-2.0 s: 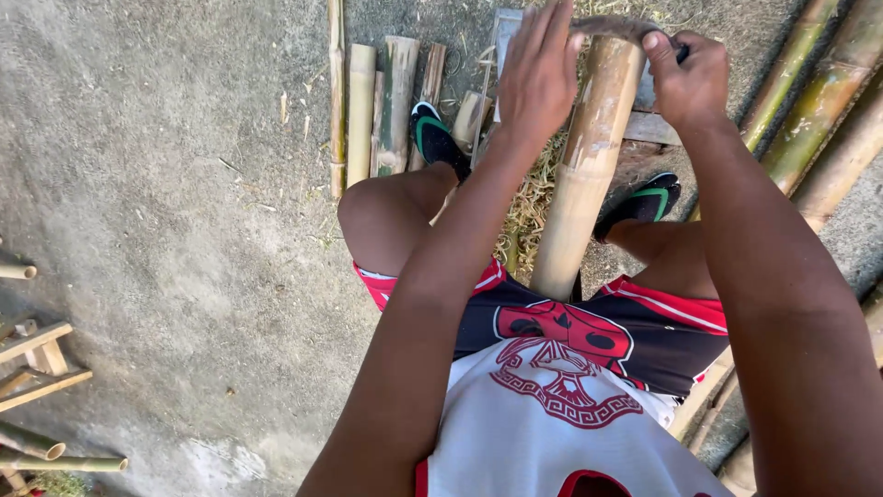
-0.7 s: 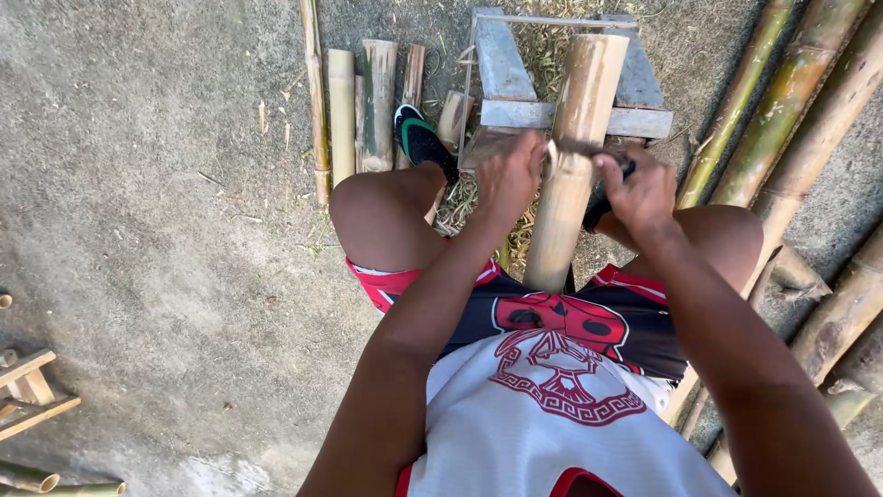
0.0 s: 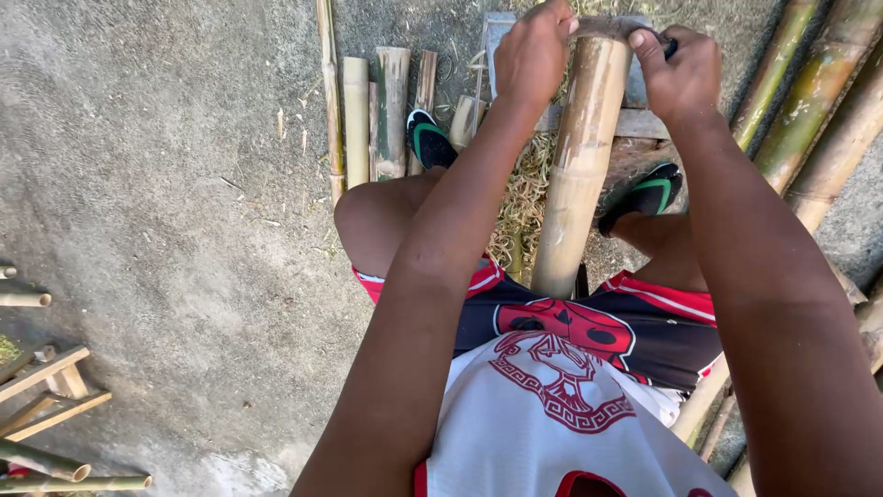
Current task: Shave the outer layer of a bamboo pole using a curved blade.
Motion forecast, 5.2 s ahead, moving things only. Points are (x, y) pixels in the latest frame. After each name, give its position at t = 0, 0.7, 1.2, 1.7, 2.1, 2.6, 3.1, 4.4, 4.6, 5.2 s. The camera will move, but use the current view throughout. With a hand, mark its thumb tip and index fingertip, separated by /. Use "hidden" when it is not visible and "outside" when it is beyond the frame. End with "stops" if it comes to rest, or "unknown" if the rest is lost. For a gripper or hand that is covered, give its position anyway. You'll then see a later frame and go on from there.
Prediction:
curved blade with dark handle: (613, 26) (578, 220) (616, 39) (598, 123) (572, 233) (584, 183) (571, 239) (619, 42) (606, 109) (613, 85)
left hand: (570, 17)/(565, 19) (540, 222)/(534, 222) (565, 36)/(559, 33) (536, 115)/(547, 116) (533, 233)/(532, 235) (538, 180)/(535, 185) (531, 234)/(527, 236) (562, 43)/(560, 44) (556, 105)/(554, 115) (558, 91)/(563, 91)
right hand: (638, 46)/(656, 64) (598, 225)/(620, 224) (636, 56)/(653, 67) (617, 126)/(632, 148) (592, 238)/(613, 242) (598, 194)/(628, 198) (589, 248)/(610, 250) (643, 52)/(656, 49) (626, 114)/(645, 124) (639, 93)/(655, 117)

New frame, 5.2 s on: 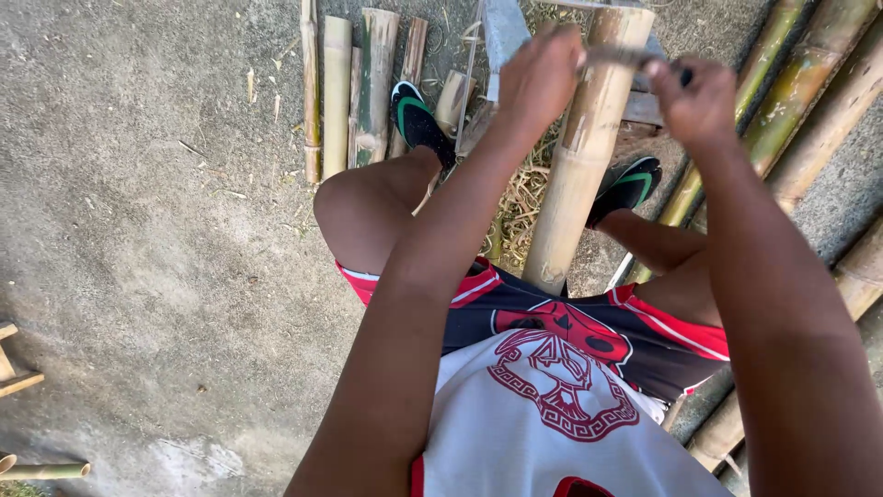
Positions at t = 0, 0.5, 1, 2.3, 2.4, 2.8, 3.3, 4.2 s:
curved blade with dark handle: (624, 57) (611, 109) (622, 74) (633, 13) (635, 17) (585, 193) (641, 15) (615, 88)
left hand: (566, 58)/(571, 59) (563, 101)/(563, 104) (574, 72)/(573, 75) (581, 13)/(575, 14) (582, 16)/(575, 18) (541, 194)/(539, 197) (593, 6)/(587, 5) (593, 68)/(591, 66)
right hand: (650, 66)/(660, 95) (629, 120)/(643, 128) (644, 80)/(659, 106) (657, 29)/(687, 52) (656, 36)/(683, 57) (604, 204)/(628, 201) (668, 33)/(693, 37) (673, 111)/(671, 103)

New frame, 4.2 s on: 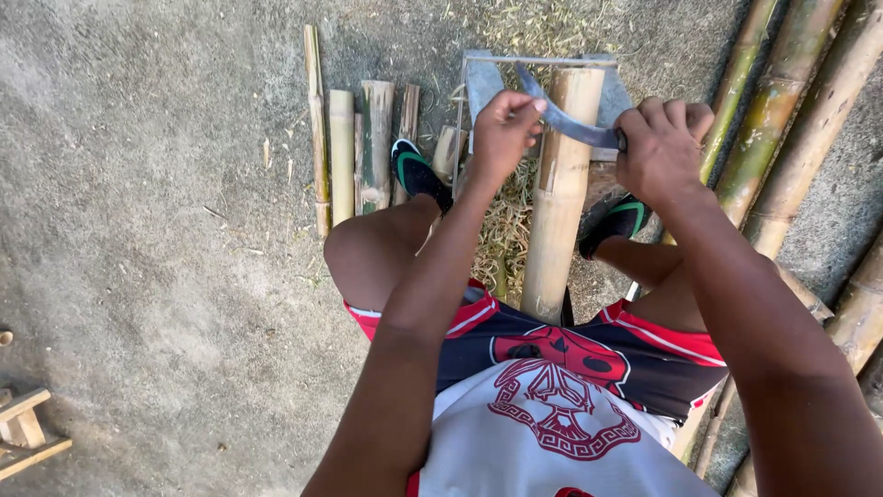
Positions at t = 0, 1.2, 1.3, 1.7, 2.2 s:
curved blade with dark handle: (574, 128) (570, 106) (578, 80) (576, 93) (573, 63)
left hand: (550, 113)/(549, 112) (549, 70)/(549, 93) (557, 46)/(556, 70) (552, 62)/(556, 78) (539, 30)/(546, 54)
right hand: (630, 144)/(627, 137) (615, 129)/(613, 107) (619, 107)/(615, 92) (624, 120)/(619, 95) (640, 71)/(627, 64)

